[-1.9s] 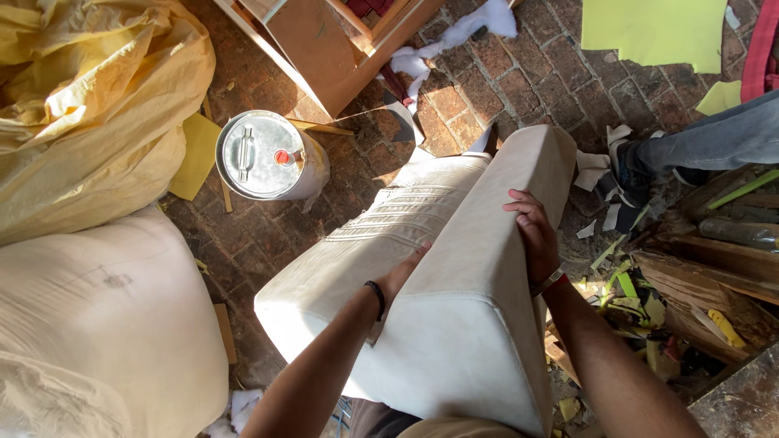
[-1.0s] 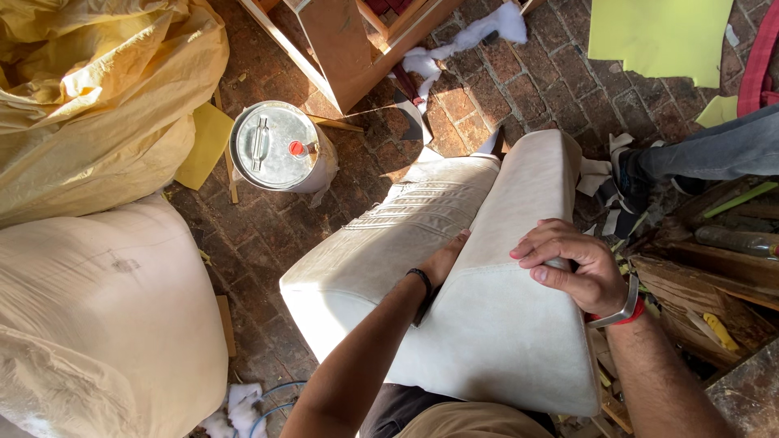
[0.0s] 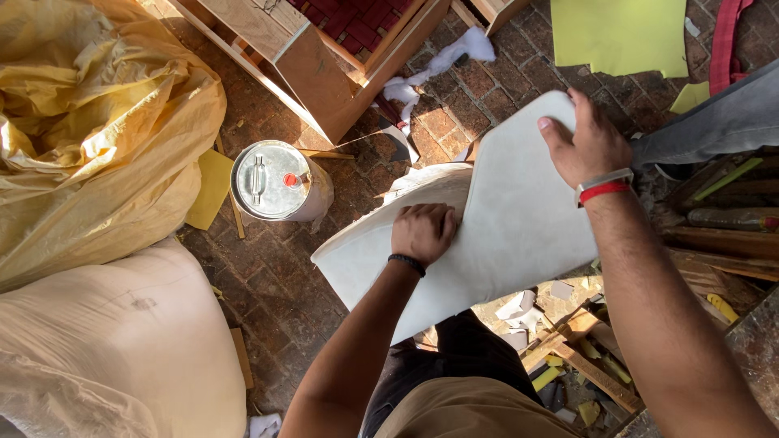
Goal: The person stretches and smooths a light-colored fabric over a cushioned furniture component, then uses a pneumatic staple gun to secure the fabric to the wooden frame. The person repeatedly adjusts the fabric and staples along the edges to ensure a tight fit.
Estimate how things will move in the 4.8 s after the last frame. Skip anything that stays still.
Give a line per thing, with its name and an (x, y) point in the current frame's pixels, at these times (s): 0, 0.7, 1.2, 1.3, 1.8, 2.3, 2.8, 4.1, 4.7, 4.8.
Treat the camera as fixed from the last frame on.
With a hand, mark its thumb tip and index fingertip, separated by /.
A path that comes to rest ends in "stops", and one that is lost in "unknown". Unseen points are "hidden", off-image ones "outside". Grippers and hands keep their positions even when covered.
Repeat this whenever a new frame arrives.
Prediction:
light grey upholstered sofa armrest: (475, 231) (572, 150) (563, 174) (558, 184) (541, 215) (558, 257) (558, 257) (544, 176) (554, 210) (562, 218)
left hand: (450, 211)/(447, 216) (512, 140)/(504, 134) (499, 149)/(494, 137) (496, 151)/(490, 138) (510, 255)/(534, 228) (485, 431)/(491, 419) outside (434, 206)/(433, 170) (476, 258)/(480, 200) (500, 239)/(499, 204)
right hand: (541, 123)/(577, 87) (520, 203)/(557, 157) (524, 213)/(550, 178) (537, 238)/(556, 222) outside outside outside (523, 244)/(519, 252) (580, 279)/(557, 292) (583, 293)/(546, 302)

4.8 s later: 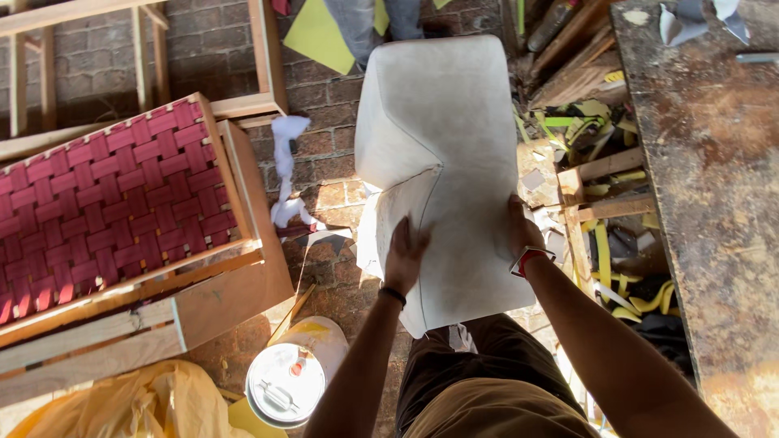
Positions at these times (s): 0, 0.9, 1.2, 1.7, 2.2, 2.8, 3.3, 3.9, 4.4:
light grey upholstered sofa armrest: (441, 183) (489, 191) (513, 219) (656, 413) outside outside outside outside outside
left hand: (431, 236)/(404, 214) (398, 56)/(407, 63) (406, 117)/(413, 122) (578, 435)/(543, 365) unknown
right hand: (516, 195)/(511, 221) (540, 227)/(527, 257) (555, 285)/(539, 302) (624, 428)/(599, 393) outside outside outside outside outside

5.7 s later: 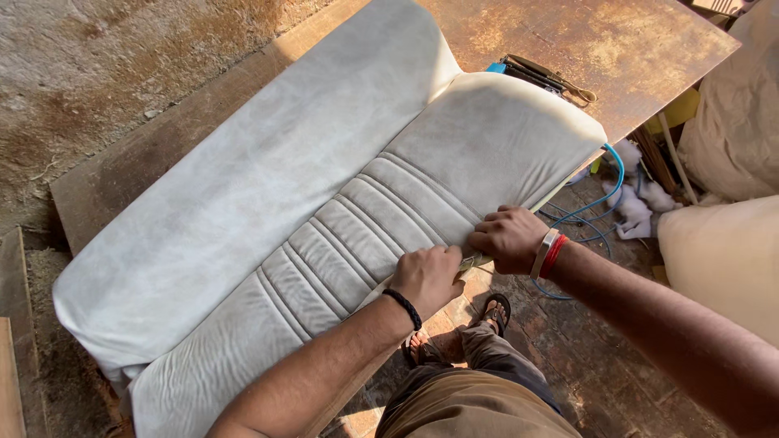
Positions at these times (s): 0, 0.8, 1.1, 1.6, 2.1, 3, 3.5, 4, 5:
light grey upholstered sofa armrest: (323, 201) (333, 215) (341, 206) (339, 206) (339, 201) (328, 194) (344, 213) (344, 211) (370, 187)
blue pneumatic staple gun: (521, 73) (521, 73) (521, 73) (521, 73) (521, 73) (562, 70) (510, 255) (497, 258) (566, 138)
left hand: (462, 287)/(445, 264) (484, 253)/(467, 207) (463, 245)/(455, 205) (466, 244)/(424, 197) (460, 252)/(438, 199) (442, 246)/(415, 196) (437, 231)/(428, 187) (427, 228)/(427, 187) (547, 147)/(543, 115)
right hand: (486, 250)/(482, 247) (483, 243)/(479, 240) (492, 239)/(495, 236) (465, 236)/(466, 252) (548, 196)/(547, 201) (543, 92)/(543, 83) (500, 280)/(510, 275) (490, 280)/(497, 271) (538, 167)/(539, 165)

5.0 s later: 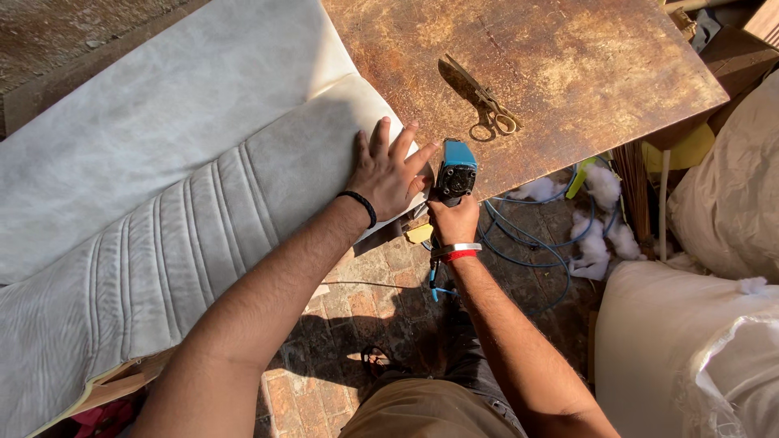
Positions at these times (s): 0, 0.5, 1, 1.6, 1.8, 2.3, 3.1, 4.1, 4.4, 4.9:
light grey upholstered sofa armrest: (183, 189) (193, 194) (195, 197) (188, 200) (187, 201) (189, 201) (177, 212) (154, 214) (156, 182) (128, 228)
blue pneumatic staple gun: (455, 174) (460, 237) (454, 233) (441, 240) (431, 245) (406, 255) (363, 280) (255, 203) (235, 164) (212, 202)
left hand: (422, 181)/(430, 143) (420, 197)/(432, 150) (409, 199)/(420, 143) (390, 218)/(409, 170) (388, 220)/(407, 170) (341, 228)/(340, 183) (320, 253)/(334, 195) (192, 331)/(174, 288) (67, 389)/(84, 343) (69, 393)/(58, 392)
right hand: (429, 195)/(435, 193) (444, 260)/(454, 242) (439, 253)/(450, 229) (431, 256)/(436, 246) (422, 264)/(430, 253) (400, 271)/(413, 264) (367, 287)/(380, 284) (319, 199)/(322, 164) (282, 175)/(268, 144) (144, 326)/(155, 319)

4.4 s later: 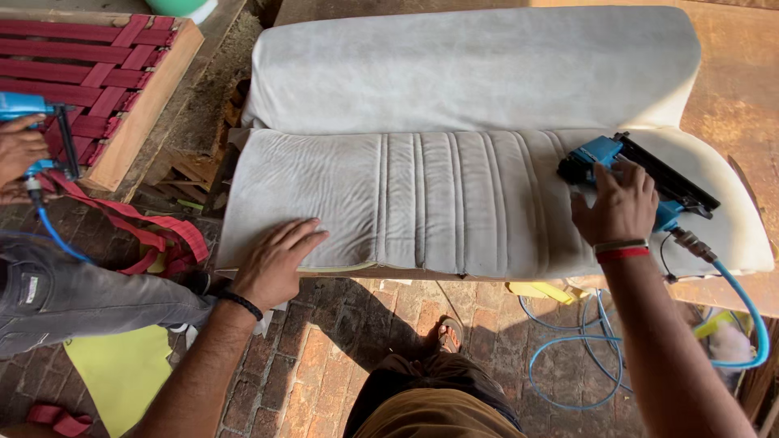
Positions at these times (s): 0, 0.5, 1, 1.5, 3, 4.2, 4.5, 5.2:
light grey upholstered sofa armrest: (475, 140) (437, 165) (430, 166) (435, 165) (459, 174) (459, 169) (461, 172) (464, 184)
blue pneumatic staple gun: (633, 180) (632, 205) (632, 205) (632, 205) (632, 205) (632, 205) (632, 205) (463, 317)
left hand: (289, 263)/(325, 234) (273, 264)/(269, 259) (294, 291)/(283, 270) (296, 292)/(284, 267) (384, 283)/(403, 226) (390, 275)/(400, 221) (389, 279)/(399, 224) (381, 275)/(398, 227)
right hand: (574, 196)/(590, 165) (390, 253)/(397, 252) (398, 284)/(401, 285) (393, 289)/(398, 269) (395, 272)/(383, 282) (391, 274)/(386, 290) (578, 227)/(597, 212) (459, 326)/(478, 309)

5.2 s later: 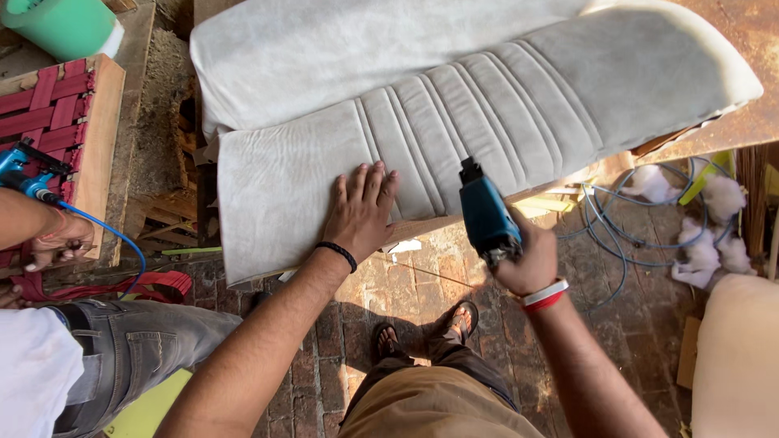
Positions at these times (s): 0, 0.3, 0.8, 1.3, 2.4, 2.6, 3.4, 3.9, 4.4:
light grey upholstered sofa armrest: (438, 103) (428, 117) (426, 121) (428, 100) (437, 80) (442, 76) (439, 69) (434, 102) (424, 97)
blue pneumatic staple gun: (489, 215) (428, 273) (452, 275) (532, 228) (651, 41) stops
left hand: (392, 225)/(390, 171) (378, 207)/(397, 169) (388, 236)/(394, 175) (478, 126)/(468, 94) (458, 182)/(458, 174) (454, 168)/(451, 162) (475, 187)/(467, 173) (457, 104)/(458, 82) (479, 101)/(469, 79)
right hand: (483, 238)/(495, 215) (416, 288)/(428, 286) (439, 285)/(452, 285) (501, 247)/(507, 248) (570, 94)/(579, 51) (490, 190)/(492, 153) (489, 172)/(482, 165) (513, 203)/(505, 203) (530, 214)/(525, 215)

